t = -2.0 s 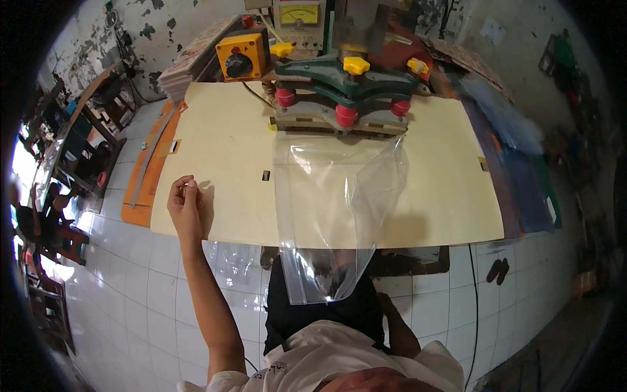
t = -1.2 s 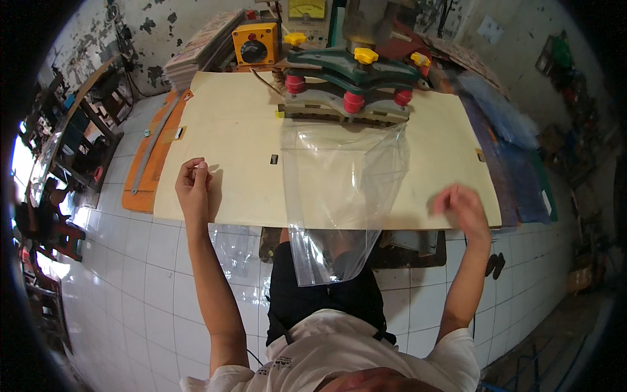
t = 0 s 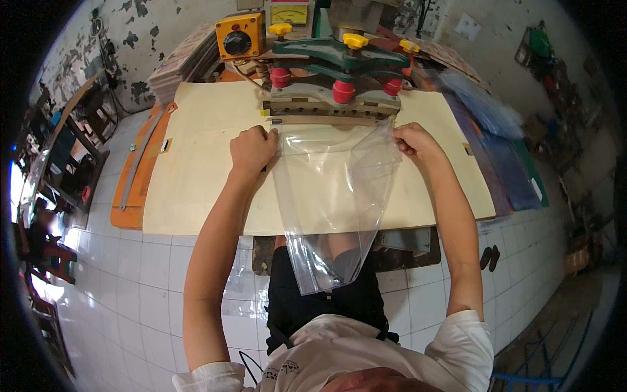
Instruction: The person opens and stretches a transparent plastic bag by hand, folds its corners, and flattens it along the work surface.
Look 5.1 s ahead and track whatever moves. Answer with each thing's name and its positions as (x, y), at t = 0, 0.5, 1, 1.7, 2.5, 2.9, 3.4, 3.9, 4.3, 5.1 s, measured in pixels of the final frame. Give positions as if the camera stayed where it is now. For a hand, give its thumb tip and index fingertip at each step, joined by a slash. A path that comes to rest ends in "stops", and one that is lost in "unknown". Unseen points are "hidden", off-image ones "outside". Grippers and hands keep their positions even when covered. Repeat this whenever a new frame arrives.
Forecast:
transparent plastic bag: (332, 201) (318, 198) (333, 196) (342, 218) (343, 220) (361, 232) (337, 241) (335, 240) (327, 228) (316, 254)
left hand: (275, 132)/(264, 140) (269, 126)/(260, 136) (273, 126)/(267, 144) (273, 150)/(269, 170) (280, 159)/(274, 179) (297, 163)/(288, 182) (232, 210)/(229, 228) (211, 207)/(212, 223) (181, 198)/(186, 216) (147, 226)/(156, 240)
right hand: (390, 132)/(395, 140) (395, 136)/(396, 144) (426, 157)/(414, 161) (409, 170)/(407, 160) (496, 152)/(485, 159) (465, 240)/(453, 237) (419, 203)/(403, 208) (405, 210)/(391, 221) (451, 246)/(439, 256) (391, 156)/(378, 156)

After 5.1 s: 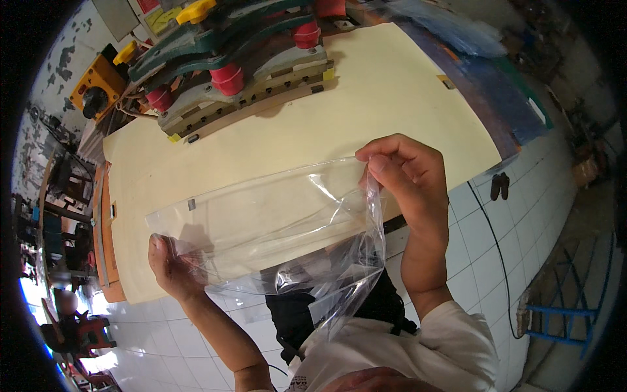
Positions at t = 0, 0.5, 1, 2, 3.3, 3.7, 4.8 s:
transparent plastic bag: (292, 243) (295, 243) (292, 240) (276, 249) (344, 288) (348, 272) (340, 263)
left hand: (156, 239)/(166, 253) (156, 238)/(165, 254) (153, 238)/(162, 252) (165, 238)/(176, 252) (324, 258)/(309, 263) (321, 267)/(303, 249) (292, 246)/(293, 241)
right hand: (373, 159)/(362, 161) (367, 149)/(363, 164) (385, 134)/(362, 166) (370, 163)/(373, 161) (358, 227)/(360, 216) (369, 199)/(373, 202) (369, 145)/(374, 159)

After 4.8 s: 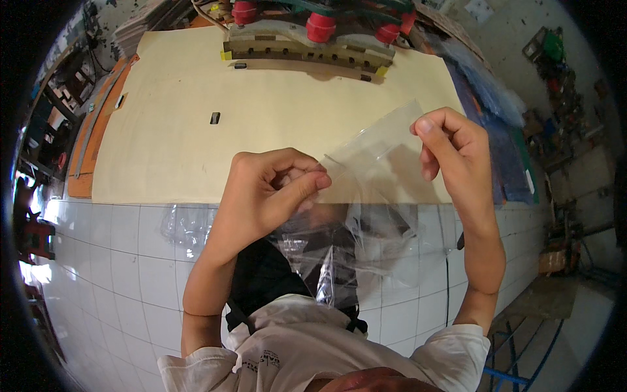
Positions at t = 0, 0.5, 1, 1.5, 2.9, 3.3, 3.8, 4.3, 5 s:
transparent plastic bag: (358, 211) (381, 196) (387, 205) (374, 222) (380, 236) (387, 267) (374, 283) (363, 269) (377, 293)
left hand: (317, 182)/(316, 179) (287, 189)/(285, 175) (302, 174)/(300, 174) (315, 180)/(311, 183) (320, 219)/(334, 213) (364, 263)/(366, 254) (395, 222)/(395, 211) (389, 209)/(411, 206) (412, 229)/(448, 232)
right hand: (421, 122)/(416, 136) (478, 107)/(466, 111) (493, 127)/(499, 117) (388, 192)/(383, 158) (417, 271)/(412, 269) (427, 234)/(422, 229) (437, 194)/(415, 188) (444, 213)/(437, 206) (504, 246)/(540, 235)

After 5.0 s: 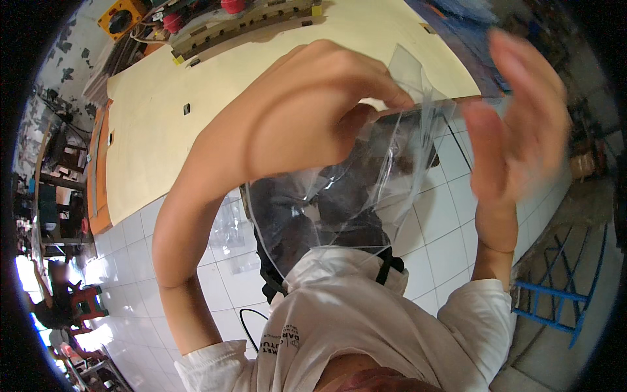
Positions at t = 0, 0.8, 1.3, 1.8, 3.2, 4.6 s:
transparent plastic bag: (343, 191) (413, 206) (438, 238) (344, 231) (314, 151) (295, 175)
left hand: (347, 113)/(391, 102) (439, 159)/(456, 139) (398, 241)/(426, 194) (276, 254)/(275, 200) (184, 170)/(192, 169) (201, 176)/(204, 178)
right hand: (449, 82)/(475, 42) (423, 271)/(435, 255) (500, 279)/(486, 270) (460, 192)/(449, 186) (409, 108)/(392, 109) (310, 139)/(301, 143)

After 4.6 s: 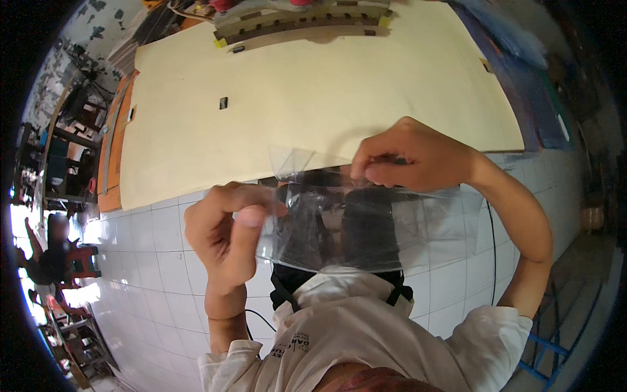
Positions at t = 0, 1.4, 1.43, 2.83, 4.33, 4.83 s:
transparent plastic bag: (358, 220) (390, 196) (390, 196) (372, 211) (354, 194) (345, 190)
left hand: (253, 205)/(254, 204) (346, 137)/(335, 118) (346, 140)/(336, 119) (350, 155)/(348, 158) (289, 141)/(300, 146) (288, 138)/(300, 144)
right hand: (375, 177)/(363, 177) (376, 125)/(362, 129) (376, 124)/(362, 129) (370, 140)/(364, 140) (386, 164)/(386, 160) (389, 160)/(388, 158)

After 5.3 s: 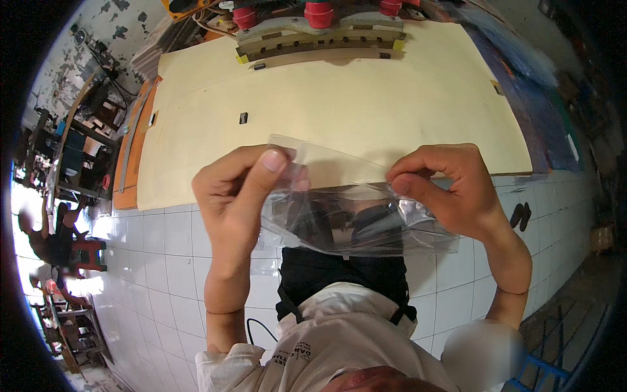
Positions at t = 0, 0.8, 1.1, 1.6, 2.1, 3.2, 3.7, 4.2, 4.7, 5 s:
transparent plastic bag: (348, 206) (332, 212) (328, 209) (327, 208) (328, 205) (326, 202) (333, 205) (349, 227) (338, 214) (345, 205)
left hand: (276, 155)/(289, 157) (172, 167)/(191, 164) (157, 169)/(171, 158) (157, 164)/(170, 156) (167, 162)/(184, 161) (171, 162)/(187, 164) (178, 167)/(195, 166) (179, 230)/(196, 222) (188, 204)/(206, 196) (200, 179)/(218, 176)
right hand: (397, 182)/(396, 178) (435, 203)/(431, 186) (444, 203)/(428, 174) (440, 196)/(416, 176) (431, 167)/(419, 169) (425, 167)/(413, 166) (429, 166)/(413, 167) (435, 175)/(423, 179) (442, 183)/(438, 175) (454, 179)/(449, 170)

